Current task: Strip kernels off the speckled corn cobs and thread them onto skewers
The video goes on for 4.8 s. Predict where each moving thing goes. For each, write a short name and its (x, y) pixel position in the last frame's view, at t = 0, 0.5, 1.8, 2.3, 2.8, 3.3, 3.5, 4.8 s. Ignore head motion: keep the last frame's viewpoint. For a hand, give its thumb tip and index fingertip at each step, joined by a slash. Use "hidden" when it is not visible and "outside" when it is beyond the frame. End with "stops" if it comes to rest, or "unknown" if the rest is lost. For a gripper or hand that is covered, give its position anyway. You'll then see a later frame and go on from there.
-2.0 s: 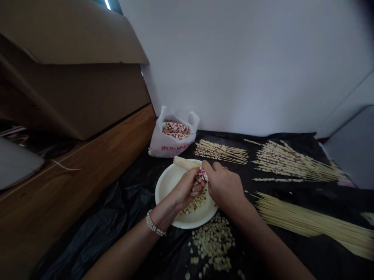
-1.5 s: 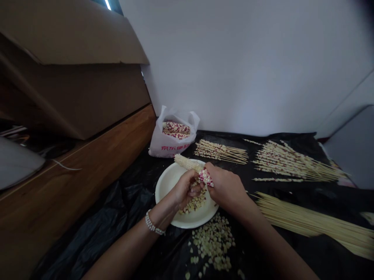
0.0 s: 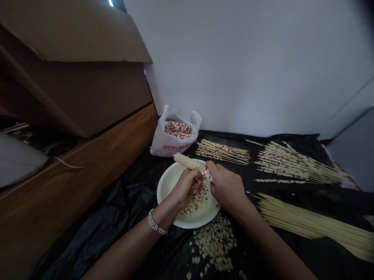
left hand: (202, 177)/(198, 178) (206, 173)/(199, 177) (202, 172)/(199, 174) (202, 170)/(198, 168) (203, 172)/(197, 170) (198, 179)/(196, 175) stops
right hand: (215, 178)/(208, 172) (215, 174)/(211, 171) (207, 182)/(207, 172) (207, 187)/(202, 173) (209, 187)/(201, 175) (211, 186)/(202, 174) (201, 187)/(198, 169) (200, 187)/(197, 174)

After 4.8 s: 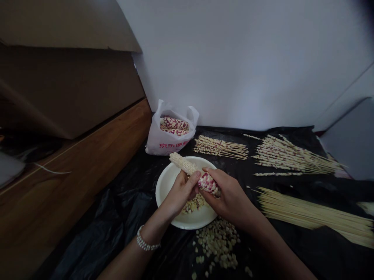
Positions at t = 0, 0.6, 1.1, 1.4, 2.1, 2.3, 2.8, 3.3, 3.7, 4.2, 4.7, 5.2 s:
left hand: (202, 170)/(199, 173) (201, 178)/(196, 184) (198, 183)/(197, 177) (205, 173)/(200, 175) (203, 172)/(199, 172) (202, 174)/(199, 179) (202, 176)/(197, 180) (199, 170)/(199, 179) (201, 174)/(198, 179) (204, 174)/(200, 177) (194, 168)/(194, 179) (198, 176)/(196, 181)

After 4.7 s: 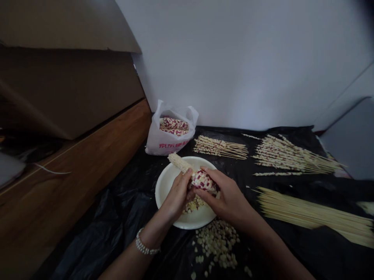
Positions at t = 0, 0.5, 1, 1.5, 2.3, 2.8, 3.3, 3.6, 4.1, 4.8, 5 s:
left hand: (193, 168)/(194, 179) (197, 176)/(195, 180) (195, 170)/(197, 176) (197, 172)/(198, 178) (200, 172)/(199, 188) (193, 171)/(199, 178) (199, 182)/(194, 188) (199, 174)/(198, 186) (196, 171)/(200, 179) (199, 176)/(198, 181) (198, 184)/(197, 179)

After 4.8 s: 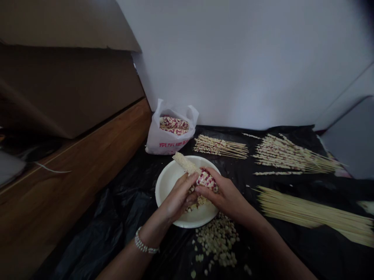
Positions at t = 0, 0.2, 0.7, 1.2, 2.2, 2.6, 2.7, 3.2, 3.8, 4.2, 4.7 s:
partly stripped speckled corn cob: (196, 172) (196, 171) (195, 172) (193, 173) (192, 173) (192, 173) (191, 173) (191, 176) (192, 174) (192, 171) (188, 173)
left hand: (199, 174)/(198, 180) (198, 182)/(198, 178) (199, 172)/(202, 179) (201, 173)/(204, 174) (195, 171)/(200, 182) (200, 173)/(202, 177) (200, 173)/(201, 178) (199, 181)/(194, 190) (197, 189)/(196, 182) (200, 176)/(200, 176) (197, 171)/(200, 174)
right hand: (197, 188)/(196, 172) (197, 187)/(196, 173) (195, 188)/(195, 174) (195, 190)/(195, 175) (195, 191)/(195, 178) (195, 192)/(194, 176) (195, 192)/(194, 176) (195, 192)/(194, 176) (194, 191)/(194, 177) (206, 171)/(195, 170) (200, 176)/(191, 175)

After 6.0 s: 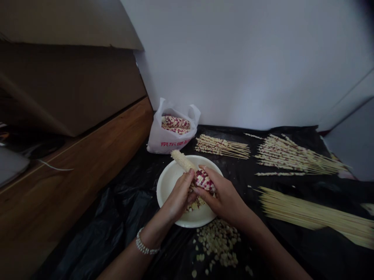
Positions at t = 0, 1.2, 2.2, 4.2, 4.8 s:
right hand: (197, 189)/(197, 168) (196, 191)/(194, 170) (194, 193)/(193, 172) (197, 193)/(197, 180) (196, 192)/(196, 174)

